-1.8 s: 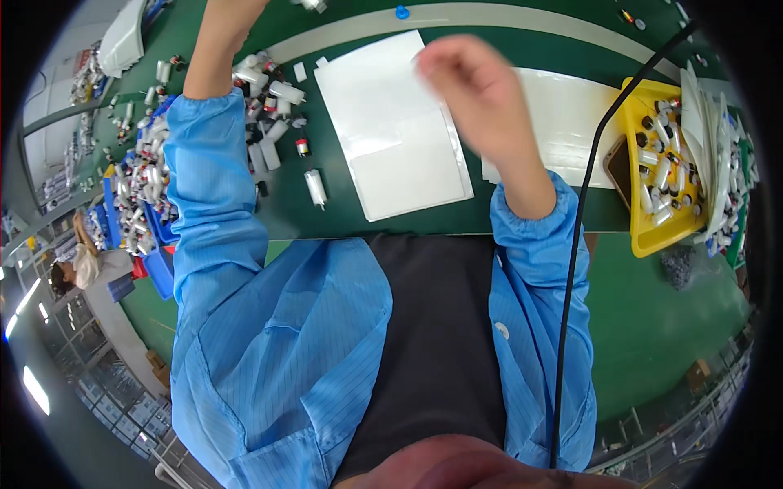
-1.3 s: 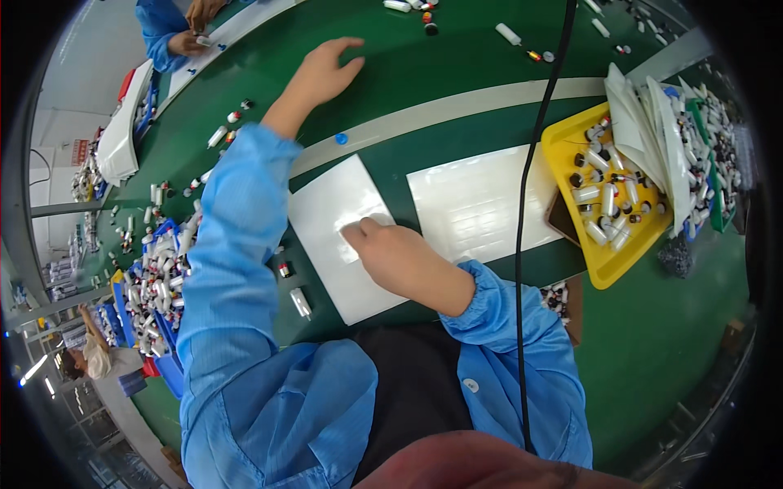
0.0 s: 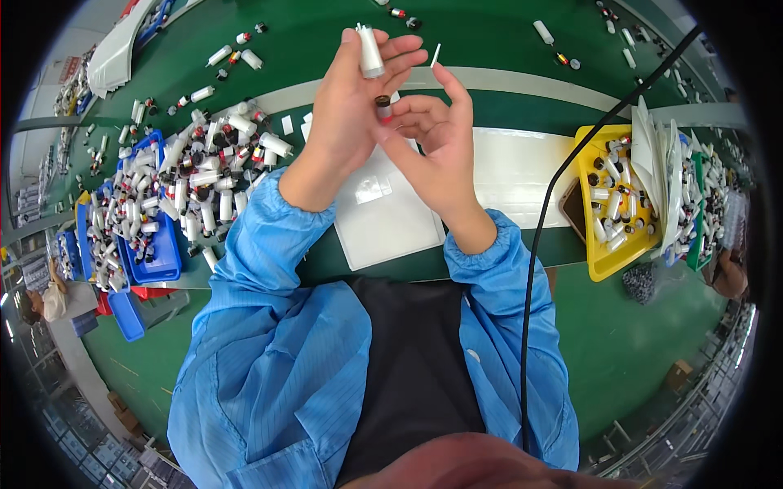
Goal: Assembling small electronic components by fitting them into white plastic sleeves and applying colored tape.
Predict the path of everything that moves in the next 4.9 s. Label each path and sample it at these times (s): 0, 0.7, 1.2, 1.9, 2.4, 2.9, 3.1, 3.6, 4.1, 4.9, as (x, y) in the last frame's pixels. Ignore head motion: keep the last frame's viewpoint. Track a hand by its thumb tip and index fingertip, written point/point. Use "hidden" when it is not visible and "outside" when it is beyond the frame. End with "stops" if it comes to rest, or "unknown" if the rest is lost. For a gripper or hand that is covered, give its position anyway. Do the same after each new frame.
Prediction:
wired component with white cylinder: (376, 73) (397, 55) (394, 57) (408, 74) (421, 78) hidden hidden hidden hidden hidden
wired component with white cylinder: hidden hidden hidden hidden hidden hidden (321, 15) (321, 15) (355, 5) (420, 63)
white tape strip: (436, 55) (477, 57) (467, 58) (424, 92) (438, 95) hidden hidden hidden hidden hidden
white tape strip: hidden hidden hidden hidden hidden hidden hidden hidden (416, 87) (465, 98)
left hand: (344, 31)/(389, 39) (411, 78)/(415, 46) (404, 76)/(410, 48) (414, 94)/(426, 61) (433, 105)/(449, 71) (250, 45)/(236, 33) (313, 77)/(292, 59) (305, 18)/(275, 10) outside (423, 86)/(440, 64)
right hand: (385, 131)/(433, 70) (425, 109)/(475, 70) (425, 111)/(466, 72) (442, 95)/(439, 87) (450, 99)/(454, 78) (411, 173)/(401, 157) (408, 189)/(397, 181) (411, 191)/(410, 184) (399, 138)/(424, 104) (435, 105)/(471, 96)

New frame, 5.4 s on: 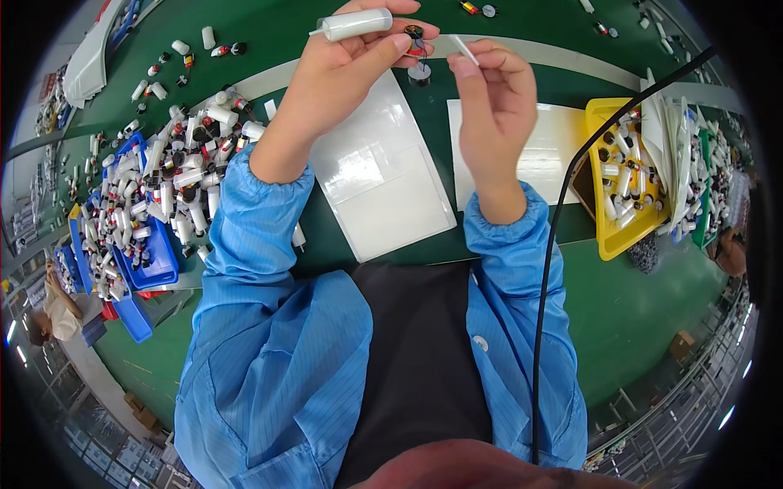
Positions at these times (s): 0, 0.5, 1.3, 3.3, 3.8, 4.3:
wired component with white cylinder: (379, 26) (376, 42) (381, 50) (308, 51) stops
white tape strip: (465, 50) (470, 18) (459, 30) hidden hidden hidden
left hand: (405, 37)/(411, 10) (405, 40)/(411, 22) (414, 56)/(422, 29) outside outside outside
right hand: (455, 67)/(477, 54) (426, 75)/(475, 35) (438, 71)/(473, 45) (466, 58)/(453, 51) (424, 172)/(410, 151) (412, 169)/(405, 155)

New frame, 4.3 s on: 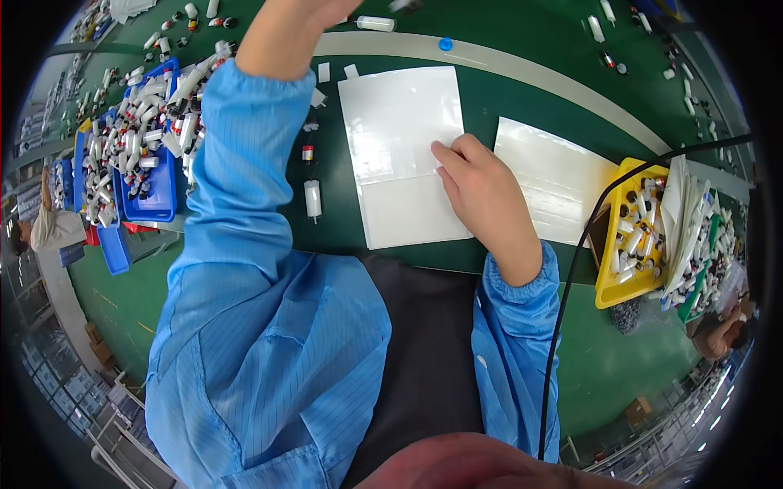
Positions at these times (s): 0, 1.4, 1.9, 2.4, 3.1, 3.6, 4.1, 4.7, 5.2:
wired component with white cylinder: (401, 5) (483, 34) (493, 50) (495, 57) (492, 57) (464, 63) (435, 7) outside outside
wired component with white cylinder: hidden hidden hidden hidden hidden hidden hidden outside (469, 7)
white tape strip: hidden (539, 60) (500, 86) (506, 82) (516, 86) hidden hidden hidden hidden
left hand: outside (493, 75)/(509, 43) (493, 83)/(511, 60) (499, 93)/(518, 71) (502, 76)/(526, 71) (470, 39)/(486, 19) outside outside outside
right hand: (451, 171)/(450, 156) (506, 95)/(544, 74) (513, 94)/(518, 83) (516, 87)/(520, 81) (534, 82)/(504, 70) (506, 93)/(522, 59) (432, 175)/(424, 158) (467, 169)/(465, 161) (466, 174)/(471, 158)

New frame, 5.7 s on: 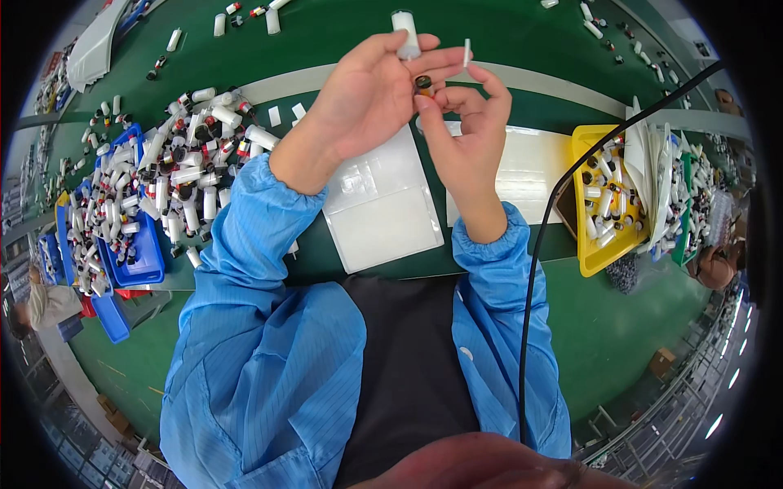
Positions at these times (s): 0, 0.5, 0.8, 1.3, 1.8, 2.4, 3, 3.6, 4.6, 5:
wired component with white cylinder: (412, 55) (423, 47) (425, 49) (434, 57) (431, 66) (442, 92) (438, 90) (439, 93) (442, 100) (275, 12)
white tape strip: (466, 53) (483, 50) (482, 53) (482, 54) (459, 77) (477, 82) (447, 98) (440, 92) (448, 89) hidden
left hand: (393, 34)/(440, 41) (422, 73)/(438, 43) (431, 78)/(437, 46) (428, 81)/(437, 43) (429, 81)/(445, 50) (435, 90)/(453, 52) (435, 93)/(454, 56) (438, 92)/(458, 62) (432, 86)/(455, 55) (253, 22)/(259, 7)
right hand: (423, 102)/(467, 67) (440, 98)/(481, 65) (441, 98)/(480, 68) (441, 100)/(481, 69) (465, 97)/(475, 79) (496, 89)/(489, 83) (465, 102)/(460, 92) (455, 97)/(453, 88) (466, 101)/(463, 90) (350, 221)/(346, 218)

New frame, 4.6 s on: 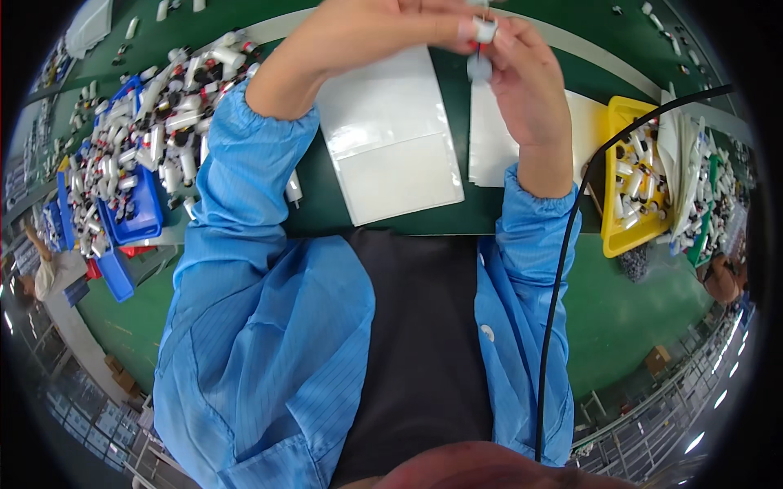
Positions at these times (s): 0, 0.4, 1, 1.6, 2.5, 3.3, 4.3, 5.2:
wired component with white cylinder: (483, 27) outside outside stops
wired component with white cylinder: hidden hidden outside hidden outside (471, 4) outside outside
white tape strip: hidden hidden hidden (467, 23) (508, 7) (442, 37) hidden hidden
glossy white tape backing sheet: (390, 134) (390, 134) (409, 114) (400, 127) stops
left hand: (468, 20)/outside outside outside outside (428, 11)/outside (423, 41)/(453, 4) outside outside
right hand: (504, 45)/(499, 34) (362, 168)/(357, 165) (357, 166)/(351, 150) (408, 77)/(467, 41) (471, 40)/(519, 22) (458, 35)/(460, 32) (376, 163)/(370, 153) (372, 168)/(363, 152)

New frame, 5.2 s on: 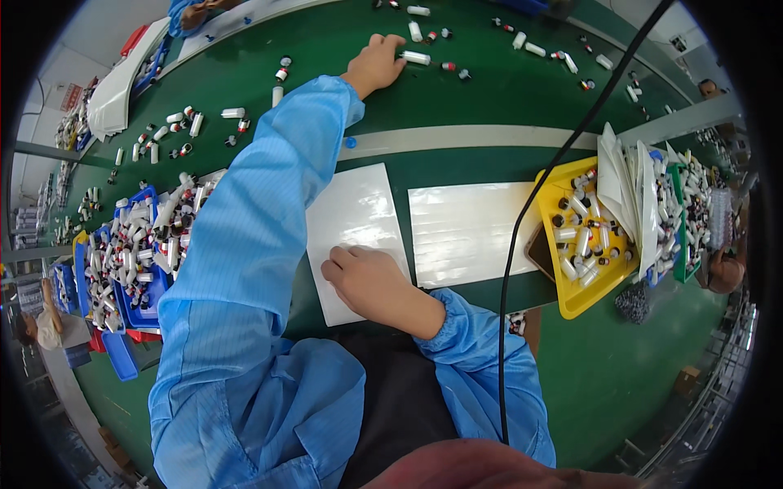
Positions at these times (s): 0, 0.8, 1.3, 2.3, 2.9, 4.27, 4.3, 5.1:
wired component with white cylinder: (423, 60) (338, 137) (365, 129) (378, 158) (368, 171) (263, 85) stops
wired component with white cylinder: hidden hidden hidden hidden hidden (370, 38) (353, 39) (353, 144)
white tape strip: hidden (373, 136) (416, 133) (381, 172) (390, 177) hidden hidden hidden
left hand: (409, 61)/(408, 46) (307, 106)/(345, 114) (378, 163)/(390, 128) (374, 180)/(400, 144) (381, 181)/(402, 145) (370, 32)/(353, 23) (363, 34)/(343, 30) (329, 113)/(371, 132)
right hand: (344, 281)/(336, 269) (354, 194)/(382, 149) (386, 179)/(418, 144) (393, 170)/(394, 163) (398, 169)/(399, 141) (350, 280)/(344, 266) (349, 281)/(343, 266) (363, 187)/(396, 145)

